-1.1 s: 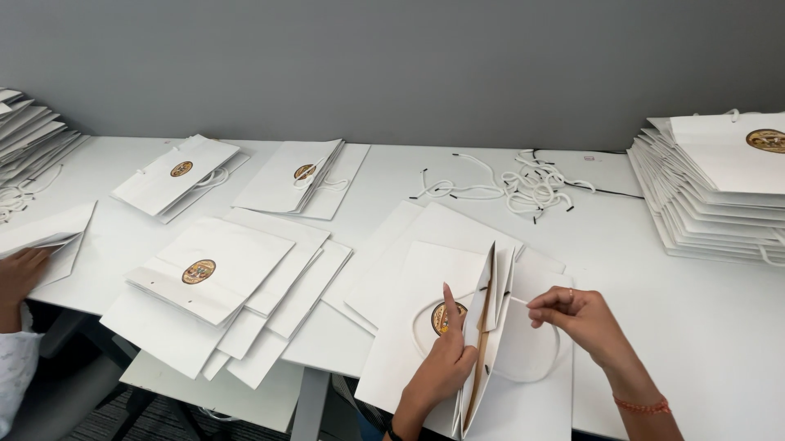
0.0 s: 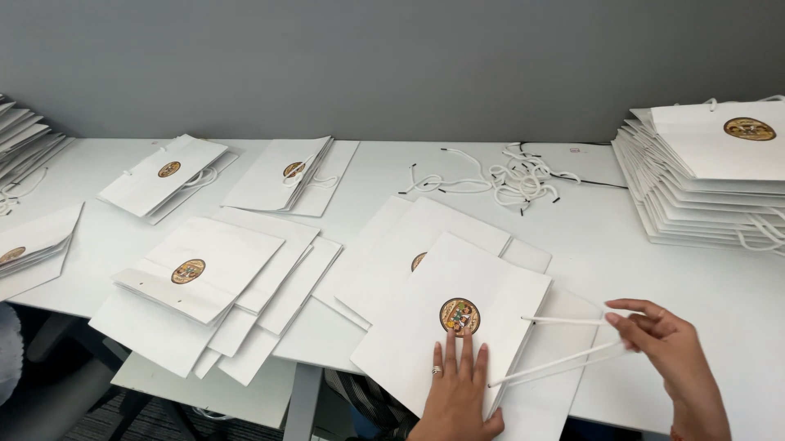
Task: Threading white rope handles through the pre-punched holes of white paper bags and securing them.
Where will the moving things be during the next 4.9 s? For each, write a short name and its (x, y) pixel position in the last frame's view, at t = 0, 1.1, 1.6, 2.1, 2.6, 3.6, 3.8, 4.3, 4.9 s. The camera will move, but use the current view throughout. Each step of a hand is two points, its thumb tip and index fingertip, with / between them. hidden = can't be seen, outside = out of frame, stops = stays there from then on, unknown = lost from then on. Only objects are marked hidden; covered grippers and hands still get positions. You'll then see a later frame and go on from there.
white paper bag with rope handles: (451, 326) (546, 264) (722, 65) (735, 101) (747, 134) (731, 140) stops
left hand: (497, 415)/(486, 343) (474, 276)/(485, 275) (614, 299)/(626, 306) (425, 370)/(453, 378) (396, 331)/(407, 324) (383, 365)/(396, 357) (378, 365)/(392, 356) (387, 354)/(399, 347) (410, 367)/(416, 362)
right hand: (613, 319)/(605, 312) (517, 411)/(548, 348) outside/(775, 124) unknown

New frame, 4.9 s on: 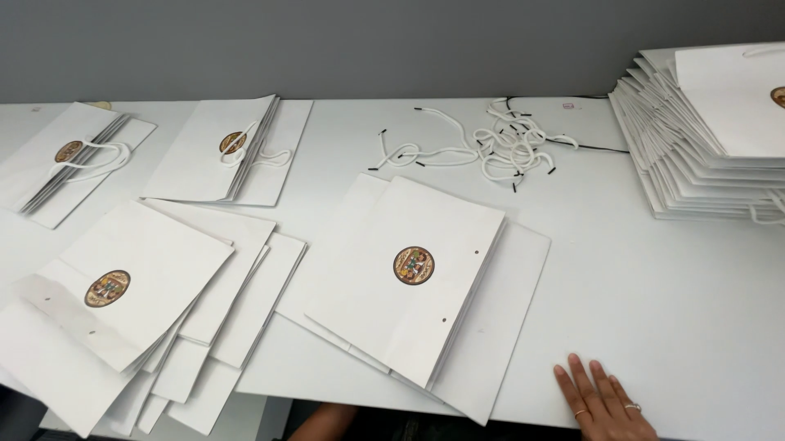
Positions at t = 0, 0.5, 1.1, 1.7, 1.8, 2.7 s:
white paper bag without handles: (407, 269) (407, 269) (420, 289) (429, 301) (427, 303) (450, 327)
white rope handle with black tips: hidden hidden (543, 185) (553, 294) (571, 298) (694, 383)
left hand: (401, 362)/(406, 353) outside (465, 333)/(447, 328) (463, 342)/(455, 349) (465, 349)/(456, 354) (487, 376)/(477, 378)
right hand: (576, 403)/(561, 361) (584, 297)/(577, 292) (585, 206)/(575, 203) (630, 335)/(623, 325) (633, 357)/(632, 348) (575, 331)/(584, 317)

